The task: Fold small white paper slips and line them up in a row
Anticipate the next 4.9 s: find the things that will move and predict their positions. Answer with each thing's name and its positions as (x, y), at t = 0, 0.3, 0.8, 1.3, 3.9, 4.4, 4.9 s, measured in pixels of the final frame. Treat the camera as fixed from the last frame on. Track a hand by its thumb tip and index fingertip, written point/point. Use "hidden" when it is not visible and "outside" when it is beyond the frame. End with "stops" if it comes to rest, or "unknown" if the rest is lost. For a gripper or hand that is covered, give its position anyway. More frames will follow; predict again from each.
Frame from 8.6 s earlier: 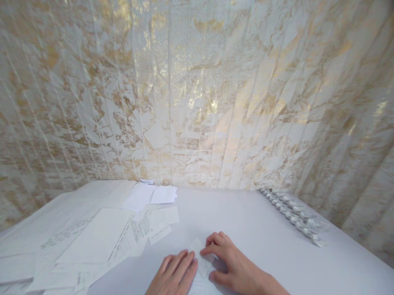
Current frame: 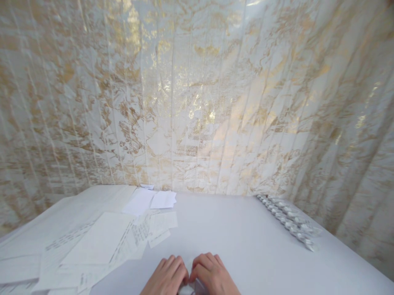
left hand: (188, 293)/(181, 289) (184, 292)/(183, 290) (178, 284)/(180, 290) (180, 277)/(181, 287) unknown
right hand: outside/(191, 283) (184, 294)/(191, 284) (196, 292)/(191, 289) (193, 285)/(192, 289) outside/(186, 283) (188, 294)/(184, 278) (186, 287)/(185, 287)

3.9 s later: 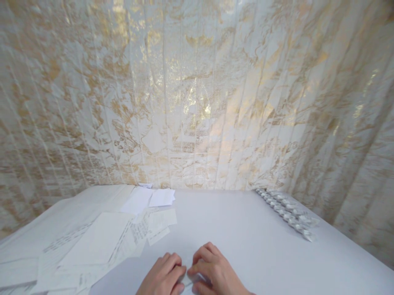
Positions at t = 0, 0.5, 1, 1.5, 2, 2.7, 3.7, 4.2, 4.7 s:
small white paper slip: (187, 282) (185, 278) (187, 282) (189, 286) (188, 283) (189, 286) (188, 285) (187, 287) (191, 275)
right hand: (195, 291)/(186, 277) (188, 287)/(184, 272) (187, 281)/(186, 281) (196, 293)/(193, 293) (197, 285)/(189, 286) (211, 284)/(196, 272) (190, 272)/(194, 277) (194, 274)/(197, 278) (200, 277)/(200, 279)

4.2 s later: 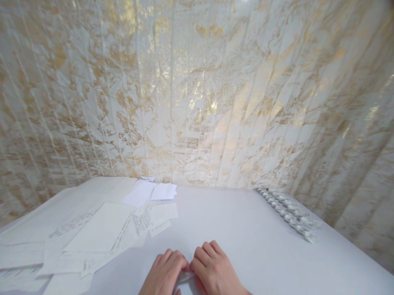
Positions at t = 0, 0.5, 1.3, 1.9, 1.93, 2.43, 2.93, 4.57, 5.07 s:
small white paper slip: (187, 279) (190, 268) (187, 267) (193, 266) (193, 266) (199, 278) (194, 282) (198, 256) (200, 263)
left hand: (170, 291)/(184, 278) (180, 269)/(182, 273) (179, 265)/(180, 269) (177, 265)/(185, 266) (177, 265)/(186, 266) (191, 278)/(193, 282) (191, 272)/(191, 281) (192, 251)/(191, 245) (197, 253)/(193, 258)
right hand: (193, 267)/(196, 271) (199, 270)/(200, 272) (198, 268)/(189, 269) (213, 265)/(208, 284) (215, 264)/(209, 282) (214, 270)/(198, 265) (207, 283)/(195, 275) (200, 256)/(190, 246) (202, 258)/(187, 249)

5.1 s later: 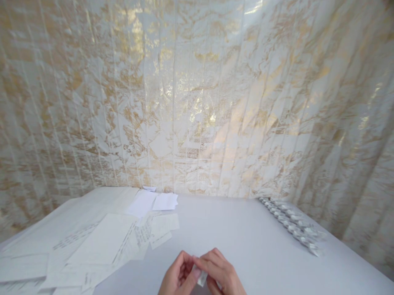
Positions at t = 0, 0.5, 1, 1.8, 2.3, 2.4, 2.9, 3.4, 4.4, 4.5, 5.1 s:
small white paper slip: (201, 276) (204, 280) (205, 278) (197, 269) (196, 270) (196, 270) (198, 264) (200, 266) (197, 271) stops
left hand: (198, 265)/(195, 272) (203, 268)/(194, 285) (206, 273)/(193, 285) (195, 258)/(191, 275) (196, 261)/(193, 278) (196, 261)/(193, 278) (201, 266)/(196, 274) (201, 267)/(196, 275) (199, 269)/(195, 270) (199, 266)/(196, 270) (197, 268)/(195, 264)
right hand: (204, 271)/(188, 261) (202, 266)/(199, 274) (204, 261)/(206, 273) (210, 283)/(200, 278) (208, 284)/(197, 283) (209, 285)/(196, 284) (209, 270)/(201, 276) (206, 266)/(203, 263) (204, 274)/(202, 283) (202, 276)/(200, 277) (200, 268)/(203, 270)

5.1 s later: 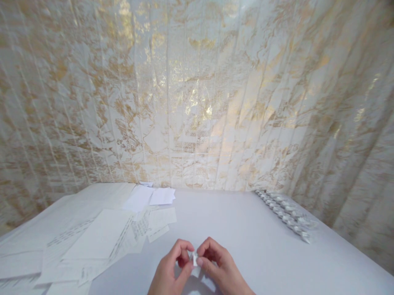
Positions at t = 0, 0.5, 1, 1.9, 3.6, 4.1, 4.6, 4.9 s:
small white paper slip: (195, 261) (197, 255) (197, 256) (196, 251) (197, 264) (197, 265) (196, 265) (199, 263)
left hand: (194, 259)/(192, 256) (196, 254)/(187, 270) (196, 256)/(191, 274) (192, 247)/(190, 264) unknown
right hand: (197, 259)/(200, 261) (202, 251)/(203, 257) (198, 255)/(203, 262) (201, 249)/(204, 260) (200, 255)/(202, 260) (200, 256)/(201, 253) (201, 255)/(199, 251) (201, 255)/(199, 250)

